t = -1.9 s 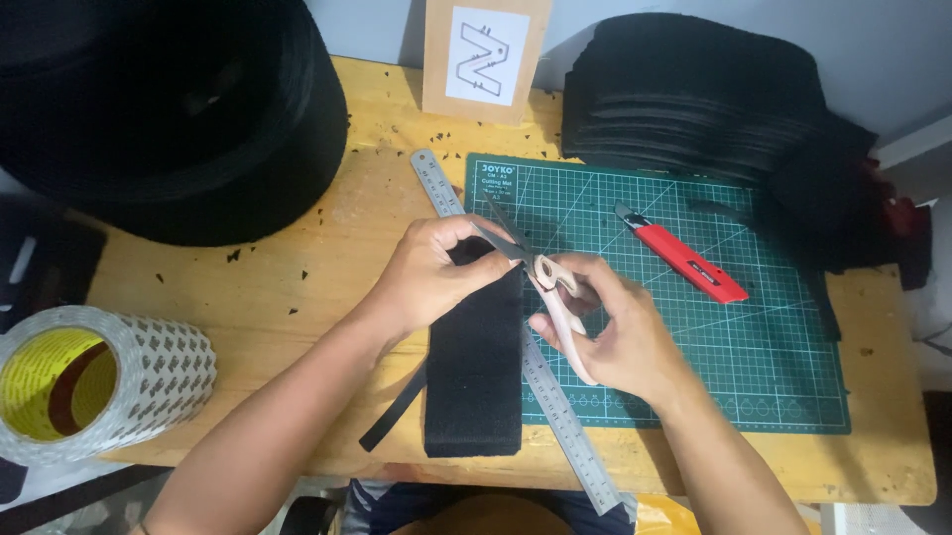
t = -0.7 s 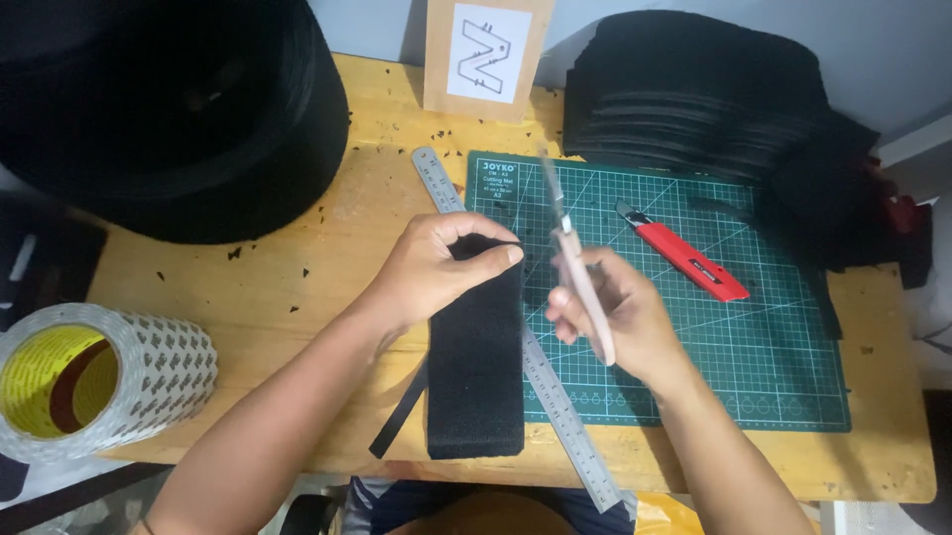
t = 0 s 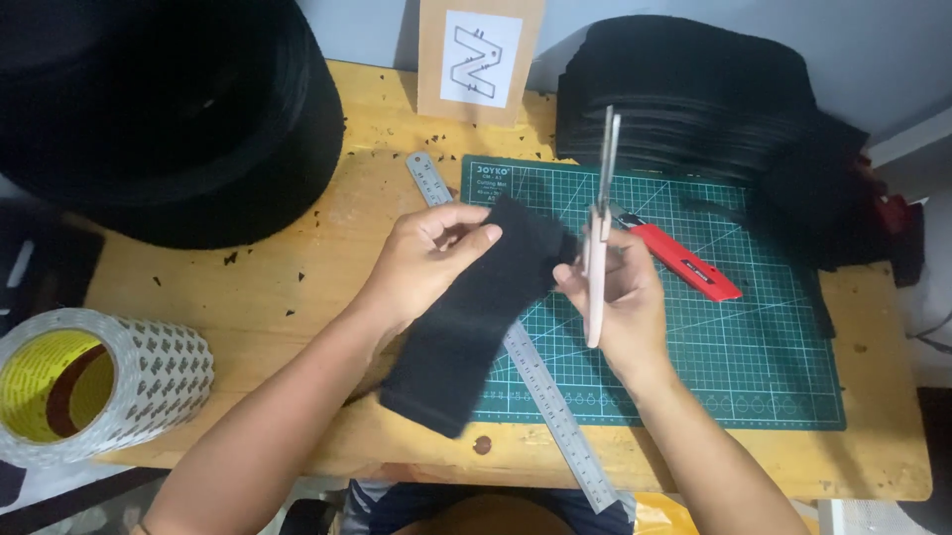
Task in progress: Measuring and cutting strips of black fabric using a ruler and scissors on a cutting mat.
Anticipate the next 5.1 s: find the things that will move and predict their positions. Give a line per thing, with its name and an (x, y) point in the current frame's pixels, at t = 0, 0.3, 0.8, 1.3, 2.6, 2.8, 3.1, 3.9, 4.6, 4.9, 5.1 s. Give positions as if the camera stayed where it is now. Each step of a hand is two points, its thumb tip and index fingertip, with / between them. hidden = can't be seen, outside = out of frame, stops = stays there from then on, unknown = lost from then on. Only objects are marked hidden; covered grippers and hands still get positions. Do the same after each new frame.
pale pink scissors: (601, 227) (574, 234) (540, 253) (531, 258) (543, 272) (542, 274) stops
wide black fabric piece: (470, 320) (456, 316) (445, 311) (377, 294) (425, 303) (425, 301) (426, 302) stops
thin black fabric offcut strip: (348, 302) (329, 260) (301, 270) (300, 252) (285, 251) stops
left hand: (493, 232)/(492, 216) (486, 229)/(494, 219) (496, 236)/(500, 225) (504, 241)/(501, 234) (511, 254)/(518, 244) (509, 256)/(514, 247) (507, 258)/(509, 252) (511, 264)/(519, 257) (511, 264)/(519, 258) (511, 266)/(520, 263) (508, 263)/(515, 255)
right hand: (555, 272)/(586, 234) (546, 281)/(573, 240) (518, 306)/(533, 266) (512, 313)/(520, 276) (545, 319)/(551, 266) (540, 321)/(549, 266) (538, 324)/(545, 271) (538, 336)/(541, 282) (539, 329)/(546, 285) (539, 339)/(545, 289) (538, 331)/(540, 291)

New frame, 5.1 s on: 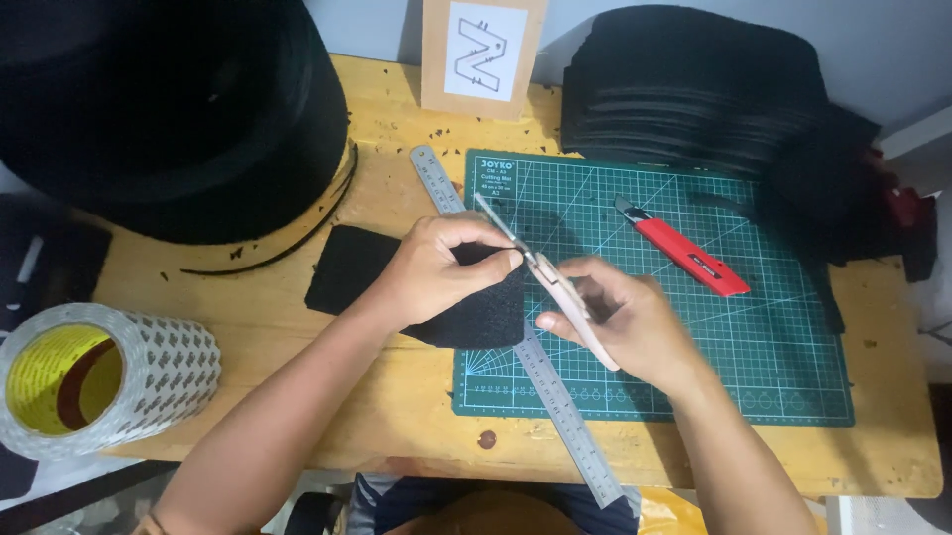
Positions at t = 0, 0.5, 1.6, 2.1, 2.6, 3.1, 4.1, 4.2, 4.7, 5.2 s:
pale pink scissors: (543, 273) (593, 230) (593, 243) (632, 341) stops
wide black fabric piece: (431, 305) (433, 282) (448, 247) (504, 202) (545, 214) (553, 217) (541, 242) (524, 260) (485, 301) (471, 349)
left hand: (515, 258)/(522, 250) (491, 213)/(501, 207) (389, 135)/(391, 113) (392, 142)/(380, 124) (438, 175)/(425, 149) (449, 184)/(436, 170) (445, 184)/(404, 127) (496, 214)/(459, 142) (543, 256)/(525, 245) (540, 278)/(530, 262)
right hand: (545, 326)/(547, 286) (570, 284)/(604, 240) (605, 273)/(627, 244) (586, 266)/(588, 257) (647, 236)/(674, 198) (667, 226)/(686, 205) (638, 241)/(652, 195) (613, 252)/(628, 206) (572, 287)/(578, 247) (575, 278)/(578, 249)

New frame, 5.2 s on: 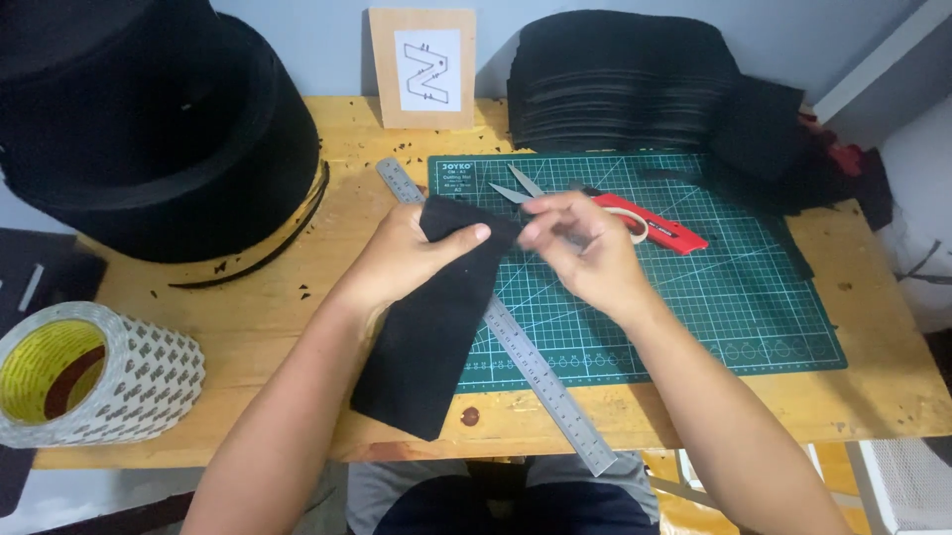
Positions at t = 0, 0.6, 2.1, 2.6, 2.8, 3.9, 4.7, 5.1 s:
pale pink scissors: (553, 213) (545, 222) (542, 181) (539, 180) (535, 176) (489, 220) (492, 226) (491, 228)
wide black fabric piece: (436, 314) (433, 296) (432, 286) (433, 281) (434, 281) (445, 286) (447, 294) (448, 297)
left hand: (488, 231)/(482, 225) (461, 197)/(455, 202) (456, 189)/(429, 180) (452, 180)/(429, 174) (453, 179)/(437, 164) (465, 197)/(450, 184) stops
right hand: (526, 236)/(523, 207) (547, 252)/(561, 225) (545, 214)/(540, 188) (546, 211)/(532, 198) (567, 244)/(539, 185) (489, 275)/(505, 207) (503, 274)/(488, 242) (501, 276)/(490, 243)

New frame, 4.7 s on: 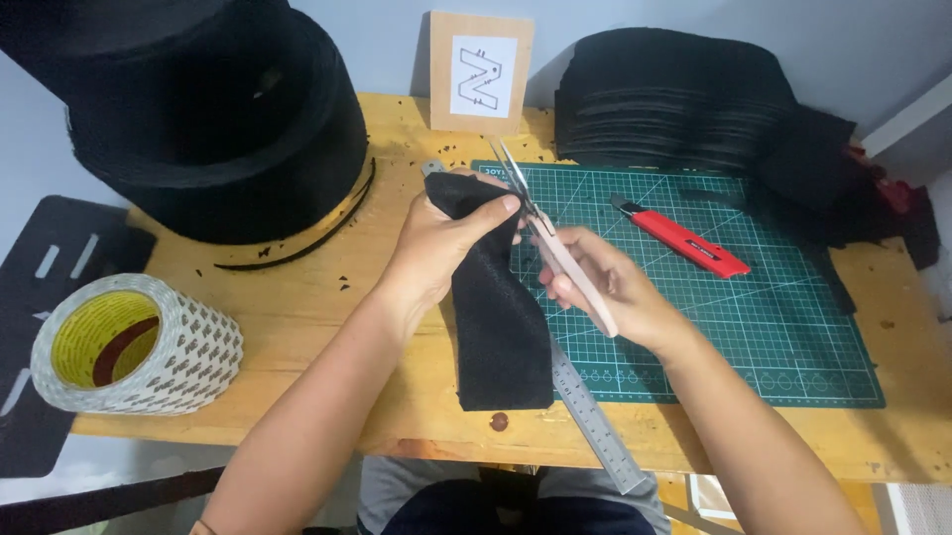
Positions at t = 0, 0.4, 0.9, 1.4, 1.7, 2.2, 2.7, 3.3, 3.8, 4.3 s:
pale pink scissors: (546, 233) (545, 235) (544, 236) (542, 236) (545, 230) (583, 199) (582, 199) (608, 193) (763, 139) (772, 136)
wide black fabric piece: (492, 297) (492, 300) (493, 300) (488, 302) (486, 297) (482, 302) (486, 304) (502, 310) (596, 218) (590, 196)
left hand: (520, 203)/(504, 189) (522, 206)/(508, 194) (525, 207)/(511, 195) (525, 211)/(511, 200) (523, 206)/(511, 192) (512, 206)/(501, 186) (516, 212)/(508, 183) (533, 230)/(535, 214) (544, 266)/(544, 255) (538, 224)/(529, 222)
right hand: (550, 282)/(535, 249) (549, 284)/(536, 250) (547, 280)/(537, 245) (546, 281)/(535, 244) (543, 280)/(536, 253) (569, 250)/(572, 216) (564, 246)/(575, 207) (571, 247)/(593, 205) (684, 180)/(733, 161) (694, 172)/(746, 154)

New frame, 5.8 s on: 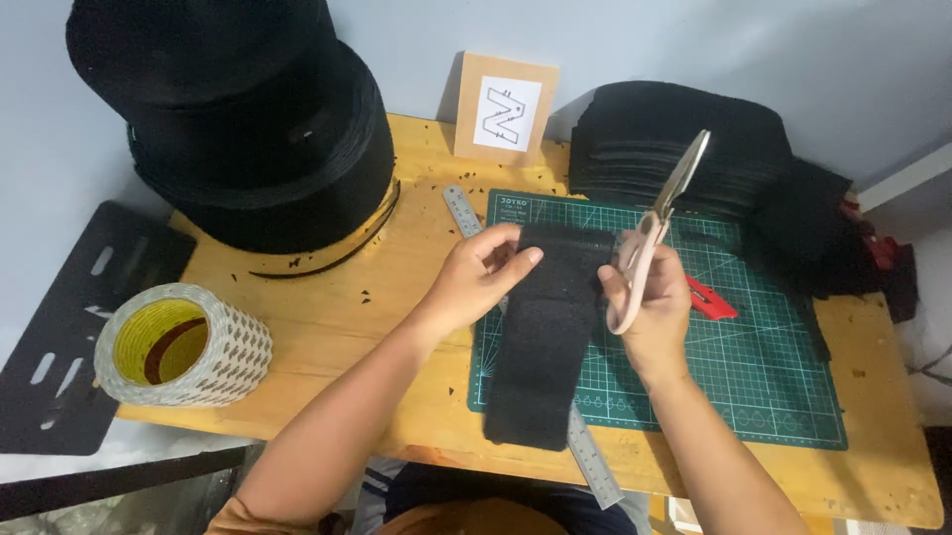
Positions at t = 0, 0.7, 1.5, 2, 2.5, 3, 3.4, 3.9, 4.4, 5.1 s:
pale pink scissors: (650, 230) (629, 231) (618, 236) (625, 235) (624, 236) (606, 242) (611, 238) (590, 259) (610, 272) (655, 295)
wide black fabric piece: (546, 334) (532, 314) (521, 259) (486, 280) (490, 304) (496, 299) (489, 263) (488, 262) (486, 274) (489, 260)
left hand: (534, 260)/(532, 248) (522, 228)/(520, 206) (480, 209)/(403, 154) (543, 274)/(543, 264) (556, 281)/(561, 268) (531, 242)/(532, 231) (486, 202)/(488, 193) (483, 201)/(480, 194) (486, 211)/(486, 201) (422, 192)/(426, 185)
right hand: (601, 268)/(631, 255) (583, 271)/(605, 250) (578, 289)/(594, 249) (578, 290)/(594, 249) (572, 292)/(586, 251) (568, 292)/(577, 261) (573, 290)/(582, 252) (597, 304)/(598, 257) (621, 316)/(626, 277) (532, 355)/(524, 304)

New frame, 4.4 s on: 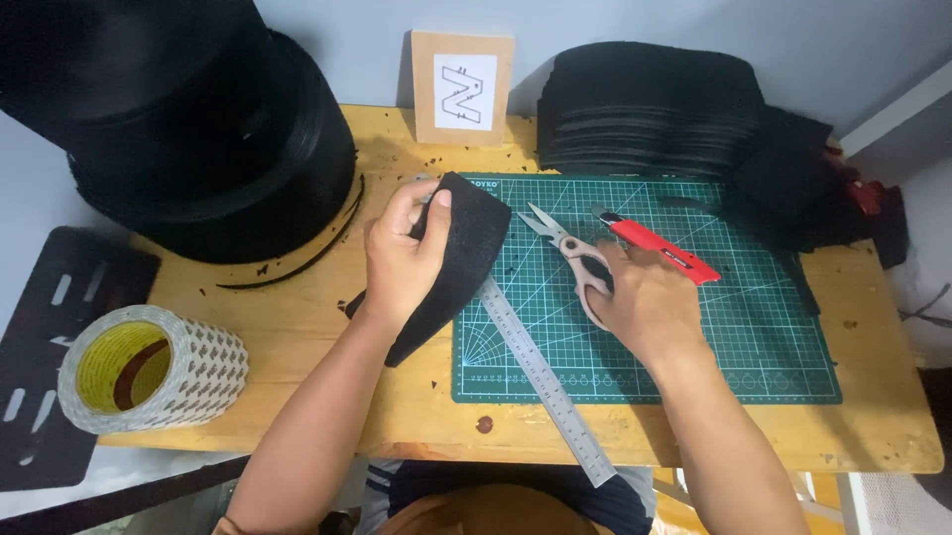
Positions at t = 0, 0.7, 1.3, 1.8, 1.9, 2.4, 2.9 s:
pale pink scissors: (574, 250) (610, 272) stops
wide black fabric piece: (449, 265) (454, 249) (538, 192) (536, 194) (535, 196) (534, 193) (587, 179)
left hand: (441, 199)/(441, 188) (379, 185)/(383, 177) (423, 187)/(411, 175) (431, 185)/(423, 177) (430, 186)/(422, 179) (431, 186)/(422, 180) (482, 203)/(474, 207)
right hand: (597, 292)/(600, 252) (504, 343)/(493, 291) (639, 208)/(651, 193) (654, 204)/(653, 180) (653, 204)/(652, 180) (642, 204)/(645, 184) (693, 182)/(717, 145)

